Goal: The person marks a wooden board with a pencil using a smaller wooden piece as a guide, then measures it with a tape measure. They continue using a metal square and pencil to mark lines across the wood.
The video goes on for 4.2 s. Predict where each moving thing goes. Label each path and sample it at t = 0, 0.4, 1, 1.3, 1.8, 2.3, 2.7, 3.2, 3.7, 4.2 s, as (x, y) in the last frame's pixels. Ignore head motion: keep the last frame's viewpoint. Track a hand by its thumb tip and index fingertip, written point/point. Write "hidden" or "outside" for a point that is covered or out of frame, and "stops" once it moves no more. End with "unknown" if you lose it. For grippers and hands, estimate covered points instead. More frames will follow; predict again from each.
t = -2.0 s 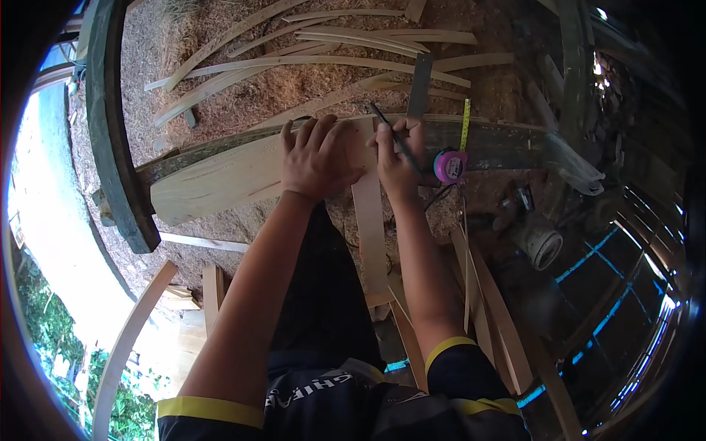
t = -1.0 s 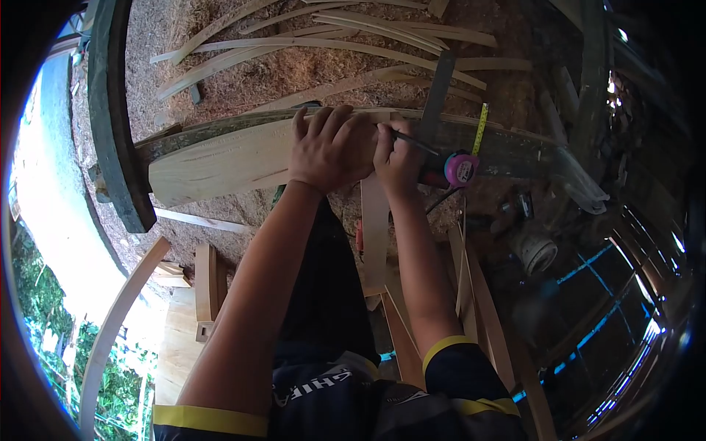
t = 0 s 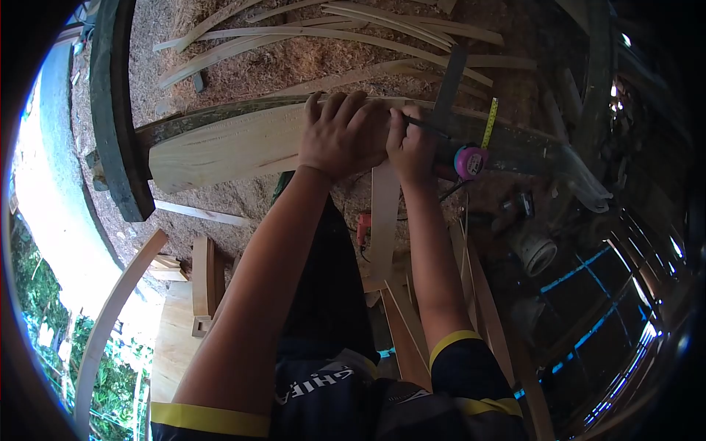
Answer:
black pencil: (420, 125) (421, 126) (422, 123) (421, 124) (428, 123) (436, 159) (426, 161) stops
right hand: (391, 110)/(395, 116) (391, 112)/(393, 117) (391, 110)/(395, 113) (392, 112)/(394, 116) (398, 112)/(400, 116) (410, 149)/(407, 154) (400, 153)/(400, 155) stops

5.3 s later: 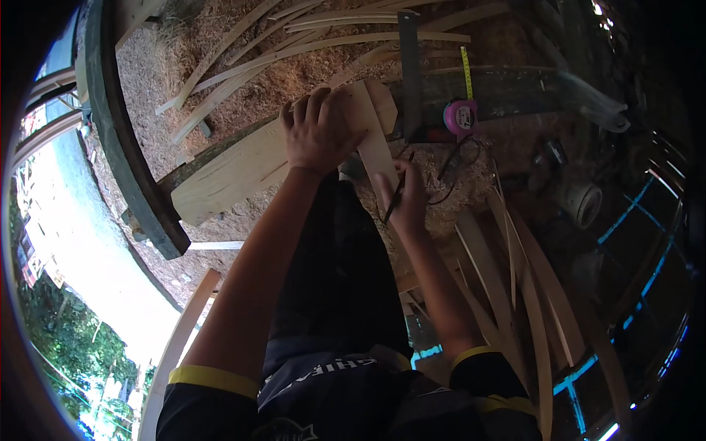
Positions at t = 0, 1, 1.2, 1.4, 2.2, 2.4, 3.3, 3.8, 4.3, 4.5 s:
black pencil: (398, 190) (420, 219) (426, 219) (425, 214) (399, 186) (397, 181) (390, 185) stops
thin flat wooden guide strip: (383, 179) (423, 203) (431, 203) (429, 197) (392, 176) (388, 171) (381, 146) stops
left hand: (364, 133)/(337, 89) (342, 128)/(330, 89) (342, 128)/(329, 89) (341, 127)/(331, 88) (345, 123)/(330, 85) (345, 121)/(331, 83) (347, 95)/(355, 80) stops
right hand: (381, 174)/(393, 162) (404, 208)/(432, 199) (412, 208)/(438, 200) (411, 202)/(439, 194) (379, 183)/(403, 160) (373, 180)/(399, 155) stops

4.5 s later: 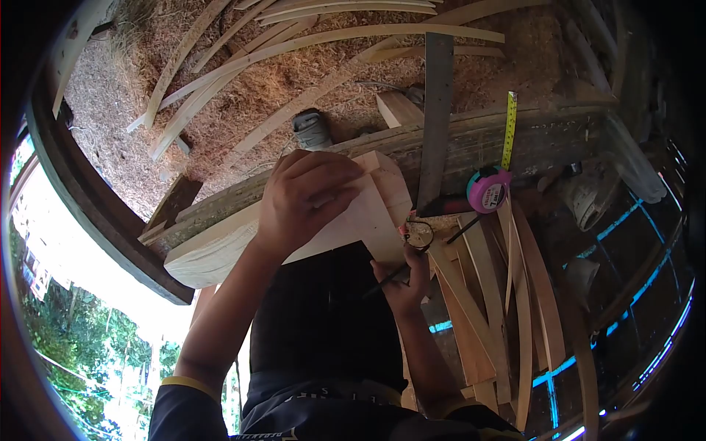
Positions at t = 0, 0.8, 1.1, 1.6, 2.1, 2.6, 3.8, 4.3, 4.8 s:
black pencil: (396, 272) (404, 261) (390, 232) (386, 230) (386, 230) (410, 257) (392, 253) stops
thin flat wooden guide strip: (386, 248) (386, 244) (381, 235) (377, 228) (377, 228) (392, 237) (386, 246) (381, 246) (379, 245)
left hand: (350, 194)/(353, 172) (345, 193)/(355, 173) (349, 193)/(355, 174) (344, 192)/(354, 175) (345, 193)/(354, 174) (348, 190)/(357, 176) (360, 215)/(349, 172) (357, 215)/(340, 167) (354, 212)/(338, 166)
right hand: (372, 261)/(403, 244) (372, 249)/(407, 229) (354, 226)/(384, 200) (352, 226)/(380, 196) (352, 228)/(379, 196) (380, 245)/(408, 228) (372, 263)/(405, 233) (387, 257)/(403, 236) (386, 256)/(401, 235)

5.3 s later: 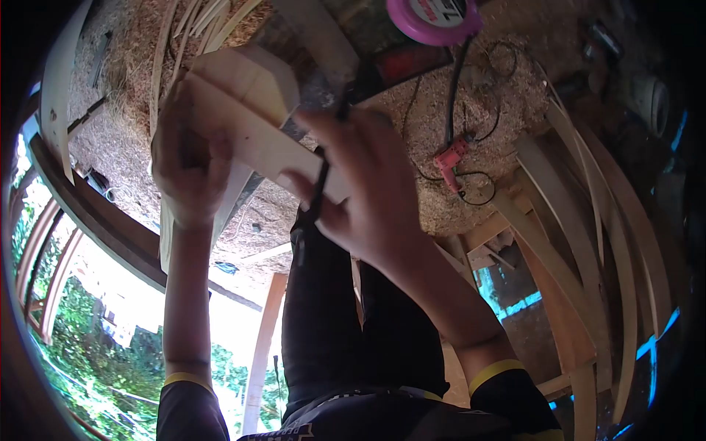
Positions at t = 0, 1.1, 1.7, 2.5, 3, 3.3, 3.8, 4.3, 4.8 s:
black pencil: (323, 176) (263, 85) (263, 91) (222, 99) (206, 92) (211, 90) (210, 87) (209, 89) (210, 99)
thin flat wooden guide strip: (296, 168) (240, 185) (236, 158) (209, 125) (202, 123) (207, 122) (206, 120) (206, 122) (211, 137)
left hand: (218, 123)/(181, 81) (220, 151)/(163, 122) (224, 145)/(168, 116) (232, 144)/(177, 113) (235, 148)/(178, 115) stops
right hand: (288, 180)/(302, 115) (248, 105)/(248, 34) (245, 113)/(252, 47) (222, 125)/(207, 85) (201, 118)/(203, 82) (204, 118)/(206, 84) (204, 117)/(202, 83) (206, 116)/(200, 80) (206, 115)/(191, 77)

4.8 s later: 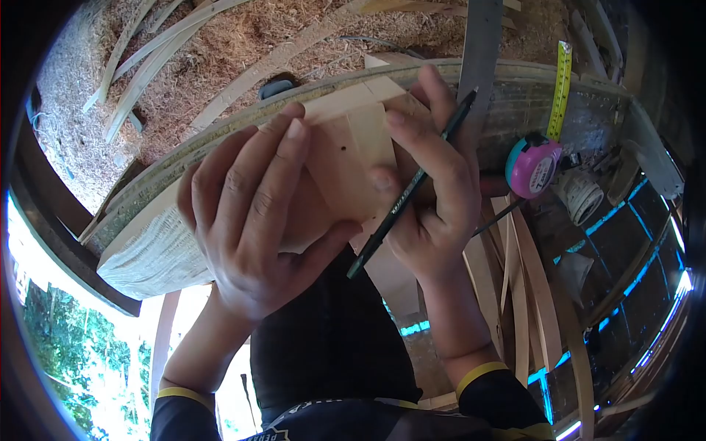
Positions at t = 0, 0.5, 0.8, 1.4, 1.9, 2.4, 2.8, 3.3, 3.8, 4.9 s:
black pencil: (413, 185) (415, 186) (421, 176) (422, 167) (418, 172) (454, 268) (415, 268) (404, 268) stops
thin flat wooden guide strip: (373, 220) (381, 218) (378, 206) (374, 191) (393, 227) (405, 250) (387, 249) (379, 249) stops
left hand: (352, 223)/(289, 120) (352, 220)/(289, 120) (355, 225)/(292, 125) (355, 224)/(295, 126) (354, 217)/(296, 119) (348, 218)/(294, 121) (343, 213)/(299, 127) (330, 207)/(295, 127) (329, 205)/(303, 128) (327, 202)/(304, 129)
right hand: (356, 172)/(382, 116) (362, 171)/(390, 120) (360, 178)/(389, 118) (360, 177)/(387, 118) (362, 179)/(391, 117) (426, 254)/(448, 239) (402, 253)/(419, 236) (399, 250)/(415, 228) stops

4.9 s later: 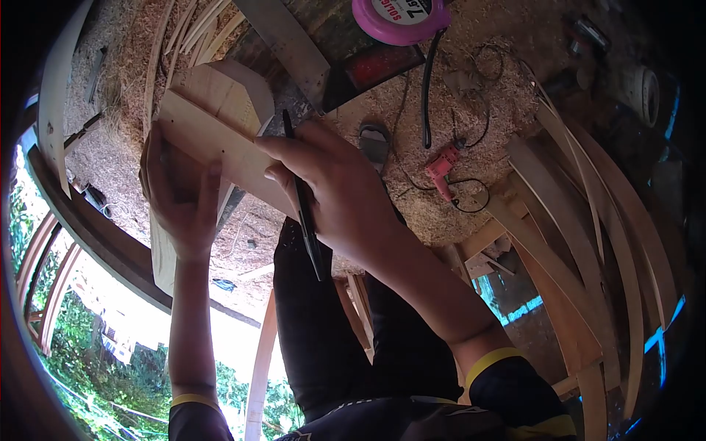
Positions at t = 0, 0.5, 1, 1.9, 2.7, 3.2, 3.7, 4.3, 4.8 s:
black pencil: (301, 196) (306, 193) (281, 133) (260, 163) (237, 169) (228, 161) (223, 158) (219, 163) (230, 162)
thin flat wooden guide strip: (271, 182) (276, 194) (265, 218) (263, 238) (248, 240) (244, 240) (235, 242) stops
left hand: (211, 160)/(158, 125) (220, 158)/(149, 126) (208, 163)/(132, 138) (209, 166)/(143, 137) (202, 166)/(138, 140) (203, 170)/(137, 140) (200, 172)/(132, 143) stops
right hand: (273, 174)/(264, 143) (270, 168)/(260, 135) (204, 128)/(204, 108) (222, 174)/(221, 162) (213, 170)/(206, 168) (210, 170)/(204, 166) (208, 169)/(203, 162) (204, 169)/(195, 162) (211, 167)/(199, 161)

